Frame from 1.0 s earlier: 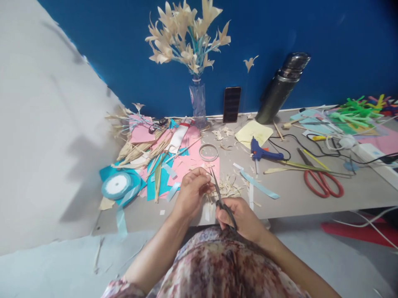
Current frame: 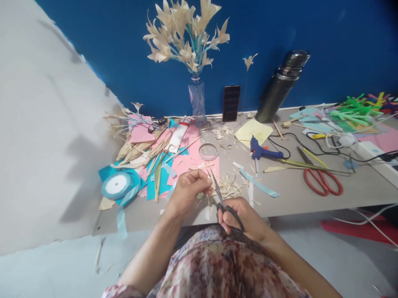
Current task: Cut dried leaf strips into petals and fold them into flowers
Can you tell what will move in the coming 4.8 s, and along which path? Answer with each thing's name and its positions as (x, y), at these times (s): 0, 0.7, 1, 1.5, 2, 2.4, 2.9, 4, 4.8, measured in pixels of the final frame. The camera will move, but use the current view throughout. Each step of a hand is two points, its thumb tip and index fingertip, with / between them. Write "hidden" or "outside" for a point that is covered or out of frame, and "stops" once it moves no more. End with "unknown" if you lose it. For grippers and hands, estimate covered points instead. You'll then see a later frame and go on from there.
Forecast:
black-handled scissors: (222, 204) (237, 182) (244, 179) (247, 185) (245, 183) (229, 190) (221, 198) (221, 198) (243, 177)
small dried leaf petal: (210, 179) (215, 187) (221, 189) (223, 196) (222, 188) (216, 185) (212, 180) (211, 181) (220, 185)
left hand: (213, 181)/(209, 185) (217, 184)/(211, 185) (217, 178)/(220, 188) (220, 188)/(220, 198) (225, 189)/(221, 192) (217, 183)/(214, 186) (212, 184)/(210, 186) (212, 184)/(209, 185) (221, 183)/(216, 185)
right hand: (219, 215)/(224, 226) (218, 201)/(223, 198) (222, 191)/(225, 189) (223, 199)/(230, 198) (224, 191)/(227, 192) (220, 201)/(222, 203) (223, 209)/(223, 222) (220, 209)/(228, 225) (222, 193)/(226, 187)

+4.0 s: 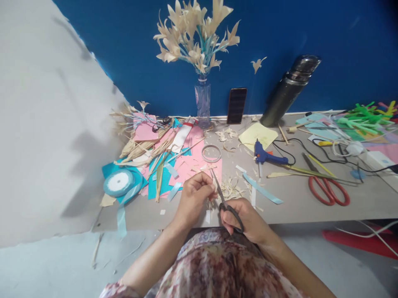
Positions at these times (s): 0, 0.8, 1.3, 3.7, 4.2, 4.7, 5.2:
black-handled scissors: (223, 202) (247, 181) (244, 172) (218, 174) (304, 197) (300, 180) (293, 183)
small dried leaf petal: (214, 184) (223, 189) (228, 177) hidden hidden hidden hidden
left hand: (215, 187)/(212, 188) (224, 187)/(219, 188) (233, 173)/(226, 179) unknown
right hand: (222, 214)/(230, 230) (225, 197)/(229, 190) (226, 180)/(232, 177) (244, 205)/(242, 195) (315, 206)/(314, 202) (300, 177)/(296, 176) (234, 161)/(234, 167)

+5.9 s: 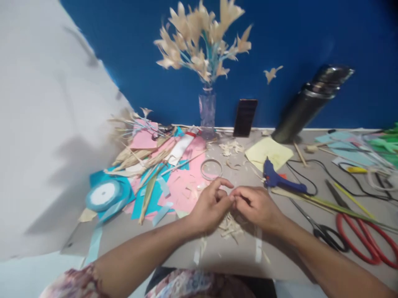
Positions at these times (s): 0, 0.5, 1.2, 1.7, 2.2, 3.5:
left hand: (237, 199)/(233, 191) (240, 198)/(236, 192) (233, 201)/(236, 194) (240, 198)/(234, 190) (239, 198)/(237, 191) (203, 197)/(201, 211)
right hand: (237, 199)/(236, 209) (239, 199)/(236, 207) (237, 205)/(234, 209) (236, 201)/(235, 208) (241, 198)/(238, 207) outside

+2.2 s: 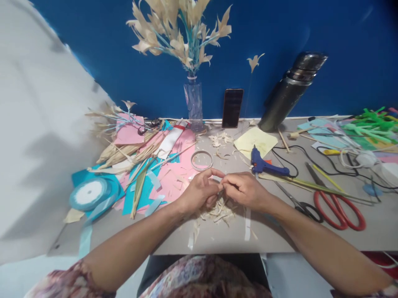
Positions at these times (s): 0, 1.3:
left hand: (224, 183)/(223, 177) (185, 182)/(183, 195)
right hand: (227, 184)/(224, 191) (222, 281)/(221, 297)

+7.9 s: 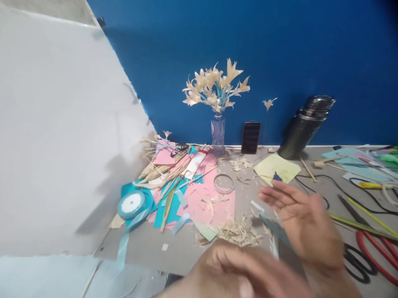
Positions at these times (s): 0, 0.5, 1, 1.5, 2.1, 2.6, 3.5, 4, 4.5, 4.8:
long pale dried leaf strip: hidden hidden (207, 172) (216, 164) (247, 186) (241, 194) (239, 195) (241, 196) (235, 197) (234, 194)
left hand: (257, 255)/(273, 276) (210, 201)/(214, 210) (198, 178)/(200, 183) (206, 175)/(207, 181) (224, 190)/(229, 190) (237, 208)/(233, 213) (235, 201)/(230, 208) (231, 199)/(227, 207) (224, 201)/(223, 209) (228, 210)/(226, 214)
right hand: (283, 219)/(260, 192) (251, 233)/(247, 233) (236, 203)/(239, 213) (239, 190)/(238, 196) (244, 187)/(241, 194) (237, 199)/(239, 199) (237, 204)/(235, 204) (250, 187)/(247, 186) (242, 197)/(236, 191) (233, 207)/(236, 212)

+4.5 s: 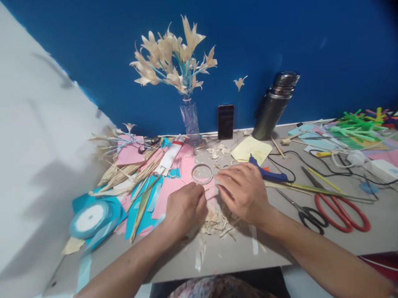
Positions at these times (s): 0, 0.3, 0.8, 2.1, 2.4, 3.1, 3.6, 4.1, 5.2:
long pale dried leaf strip: (211, 189) (210, 186) (210, 183) (207, 193) (209, 201) (210, 177) (220, 183) (213, 186) (210, 180)
left hand: (201, 195)/(201, 204) (206, 203)/(205, 207) (198, 195)/(200, 202) (195, 199)/(196, 206) (200, 203)/(199, 212) (202, 192)/(203, 201) (215, 196)/(213, 211) (211, 195)/(211, 207) (206, 192)/(207, 203)
right hand: (217, 189)/(211, 183) (210, 200)/(215, 204) (225, 181)/(218, 180) (219, 192)/(221, 200) (211, 200)/(218, 205) (215, 189)/(214, 179) (208, 196)/(213, 195) (211, 192)/(213, 187) (224, 174)/(225, 169)

